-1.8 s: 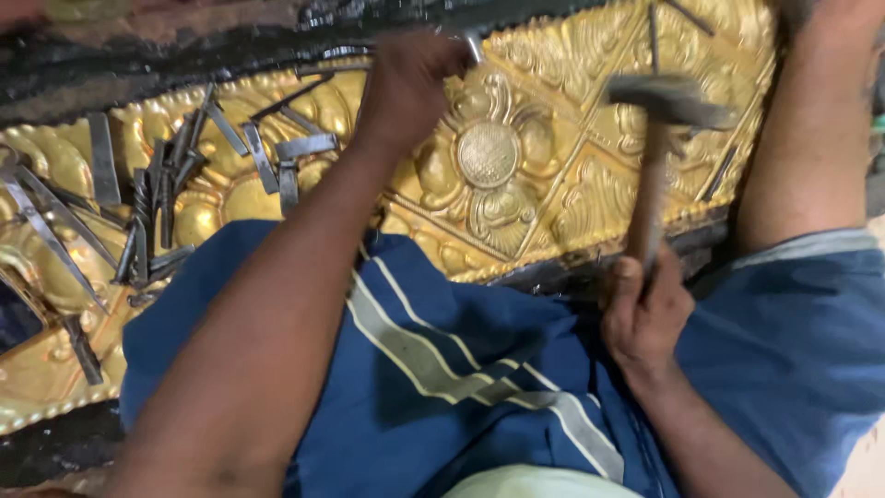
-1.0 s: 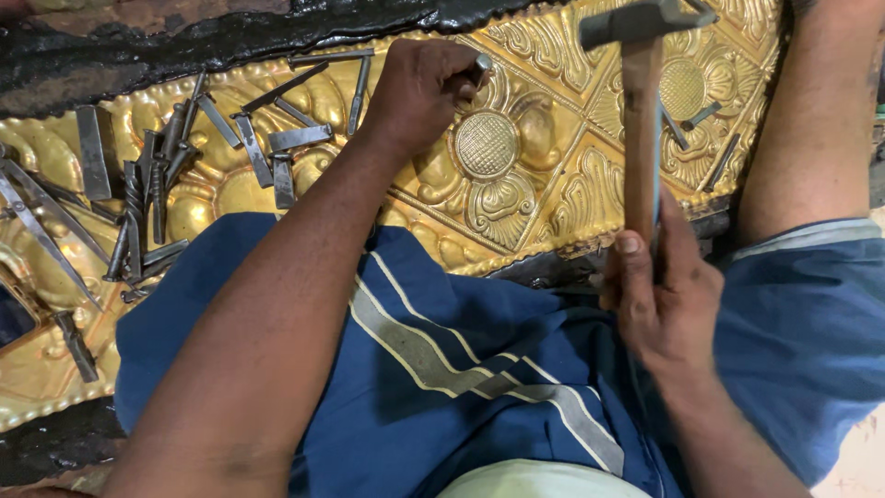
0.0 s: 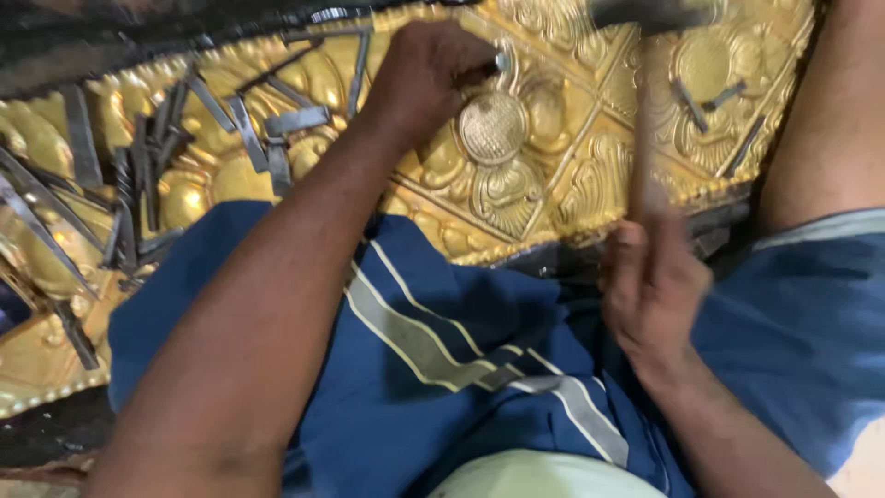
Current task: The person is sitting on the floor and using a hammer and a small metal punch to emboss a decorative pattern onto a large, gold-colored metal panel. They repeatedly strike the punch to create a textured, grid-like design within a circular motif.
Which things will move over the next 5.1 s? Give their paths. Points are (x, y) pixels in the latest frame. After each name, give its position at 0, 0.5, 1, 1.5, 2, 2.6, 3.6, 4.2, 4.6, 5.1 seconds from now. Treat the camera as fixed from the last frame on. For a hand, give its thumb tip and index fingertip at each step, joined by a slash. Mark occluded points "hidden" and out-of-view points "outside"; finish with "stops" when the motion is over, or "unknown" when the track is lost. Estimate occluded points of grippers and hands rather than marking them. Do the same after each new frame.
steel hammer with wooden handle: (647, 145) (684, 176) (669, 168) (631, 184) (627, 168) (835, 247) (552, 178) (585, 171) (654, 152) (652, 142)
small steel punch: (495, 65) (494, 87) (505, 94) (497, 104) (472, 43) (485, 49) (471, 93) (490, 103) (436, 22) (477, 50)
left hand: (477, 85)/(489, 65) (464, 98)/(496, 76) (477, 99)/(488, 95) (471, 88)/(486, 84) (470, 65)/(473, 45) (468, 62)/(483, 41) (476, 80)/(492, 67) (475, 90)/(495, 76) (440, 43)/(447, 30) (466, 66)/(475, 45)
right hand: (619, 233)/(616, 225) (627, 237)/(632, 229) (630, 234)/(632, 220) (622, 230)/(638, 203) (616, 228)/(621, 208) (831, 232)/(762, 205) (584, 236)/(598, 203) (609, 227)/(623, 207) (633, 225)/(640, 204) (637, 217)/(648, 181)

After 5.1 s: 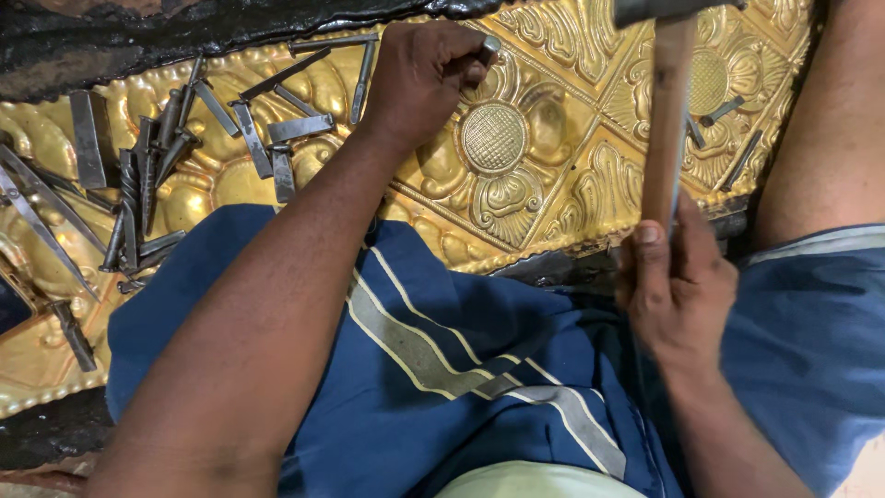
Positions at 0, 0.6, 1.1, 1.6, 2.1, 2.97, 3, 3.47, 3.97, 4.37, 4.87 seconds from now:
steel hammer with wooden handle: (664, 145) (607, 163) (651, 157) (658, 174) (737, 158) (634, 191) (644, 185) (577, 156) (600, 143) (615, 154) (763, 192)
small steel punch: (485, 50) (499, 59) (504, 64) (498, 80) (488, 19) (520, 51) (520, 49) (515, 49) (513, 44) (514, 57) (518, 60)
left hand: (474, 66)/(484, 44) (473, 64)/(501, 46) (484, 71)/(498, 55) (476, 88)/(506, 65) (475, 49)/(486, 36) (495, 62)/(509, 58) (495, 62)/(509, 60) (492, 57)/(516, 50) (491, 54)/(509, 49) (493, 63)/(507, 53) (499, 71)/(512, 59)
right hand: (646, 221)/(659, 184) (613, 235)/(633, 197) (634, 224)/(646, 199) (625, 234)/(648, 195) (685, 232)/(686, 213) (610, 235)/(608, 217) (610, 235)/(609, 217) (586, 224)/(589, 213) (618, 209)/(617, 212) (601, 210)/(615, 211) (658, 220)/(654, 224)

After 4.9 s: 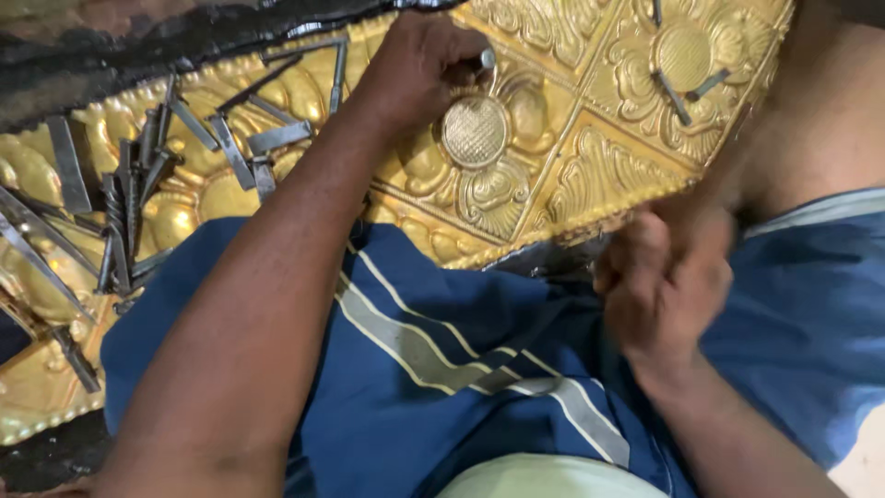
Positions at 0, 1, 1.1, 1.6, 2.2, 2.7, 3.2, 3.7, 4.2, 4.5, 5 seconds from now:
steel hammer with wooden handle: (726, 173) (671, 179) (555, 172) (552, 179) (581, 207) (724, 223) (649, 133) (636, 101) (683, 110) (627, 110) (549, 159)
small steel punch: (483, 62) (481, 89) (471, 97) (479, 104) (489, 114) outside (454, 40) (451, 48) (467, 59) (473, 63) (464, 87)
left hand: (465, 75)/(476, 63) (446, 109)/(474, 84) (443, 103)/(474, 84) (460, 102)/(467, 102) (459, 115)/(470, 114) (426, 1)/outside (451, 62)/(457, 56) (443, 60)/(459, 57) (454, 71)/(459, 57) (452, 76)/(466, 57) (455, 89)/(470, 72)
right hand: (626, 209)/(626, 213) (594, 213)/(600, 206) (590, 215)/(598, 202) (592, 229)/(590, 212) (577, 238)/(580, 223) (615, 203)/(603, 203) (604, 205)/(614, 183) (634, 196)/(683, 132) (629, 209)/(673, 152) (589, 226)/(633, 175) (586, 225)/(616, 180)

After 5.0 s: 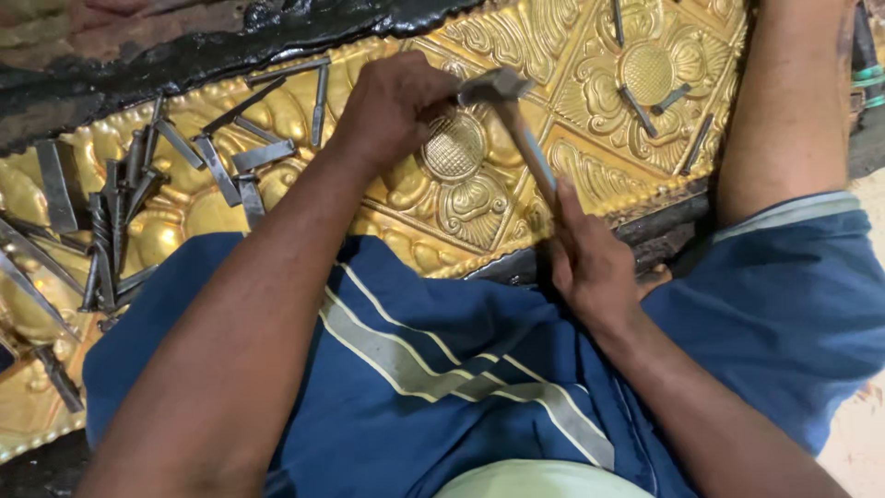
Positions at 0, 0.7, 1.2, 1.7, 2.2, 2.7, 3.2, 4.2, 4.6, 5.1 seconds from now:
steel hammer with wooden handle: (538, 166) (594, 144) (622, 140) (758, 209) (558, 162) (551, 178) (555, 187) (600, 163) (602, 144) (541, 150)
small steel punch: (455, 98) (463, 59) (469, 63) (471, 79) (467, 96) (472, 111) (470, 127) (435, 59) (444, 67) (450, 77)
left hand: (446, 100)/(460, 84) (447, 72)/(454, 67) (449, 76)/(453, 67) (448, 94)/(468, 76) (442, 108)/(474, 79) (455, 120)/(471, 103) (453, 122)/(468, 115) (441, 73)/(448, 68) (446, 79)/(457, 74) (445, 84)/(456, 63)
right hand: (576, 229)/(603, 185) (604, 226)/(642, 170) (612, 216)/(623, 184) (634, 228)/(678, 179) (588, 219)/(600, 185) (586, 229)/(596, 193) (590, 231)/(596, 200) (595, 222)/(612, 191) (597, 213)/(629, 158) (572, 189)/(590, 132)

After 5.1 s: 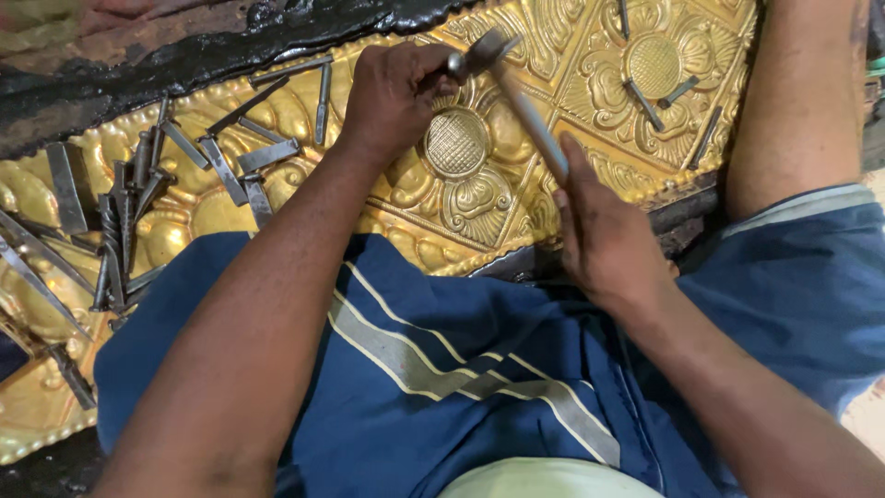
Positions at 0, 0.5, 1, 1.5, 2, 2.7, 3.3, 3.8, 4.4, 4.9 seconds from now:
steel hammer with wooden handle: (543, 141) (691, 147) (561, 146) (546, 177) (548, 172) (665, 175) (552, 207) (538, 206) (562, 153) (532, 122)
small steel punch: (451, 66) (466, 70) (457, 97) (465, 115) (467, 117) outside outside (391, 77) (416, 69) (417, 74)
left hand: (446, 73)/(457, 52) (442, 91)/(451, 71) (438, 110)/(461, 81) (454, 108)/(467, 98) (450, 111)/(466, 105) outside outside (404, 88)/(409, 72) (414, 80)/(395, 60) (405, 92)/(404, 71)
right hand: (576, 182)/(594, 122) (612, 212)/(635, 166) (590, 205)/(597, 168) (592, 222)/(590, 182) (596, 216)/(594, 175) (627, 213)/(631, 185) (571, 238)/(549, 234) (549, 224)/(530, 227) (579, 216)/(592, 150) (568, 192)/(565, 127)

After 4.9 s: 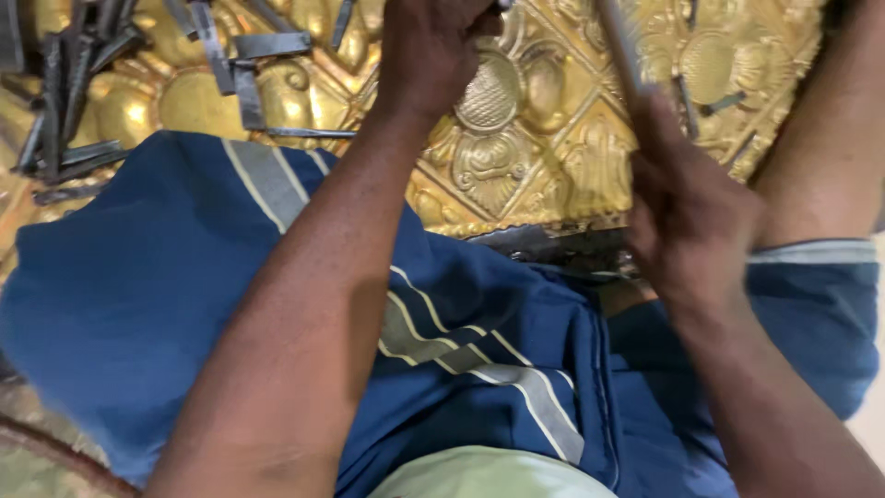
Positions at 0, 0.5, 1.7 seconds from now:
steel hammer with wooden handle: (633, 83) (636, 107) (630, 124)
small steel punch: (501, 6) hidden (522, 37)
left hand: (480, 24)/outside (485, 27)/outside (511, 47)/(524, 22)
right hand: (639, 169)/(677, 94) (642, 181)/(663, 121) (646, 192)/(662, 150)

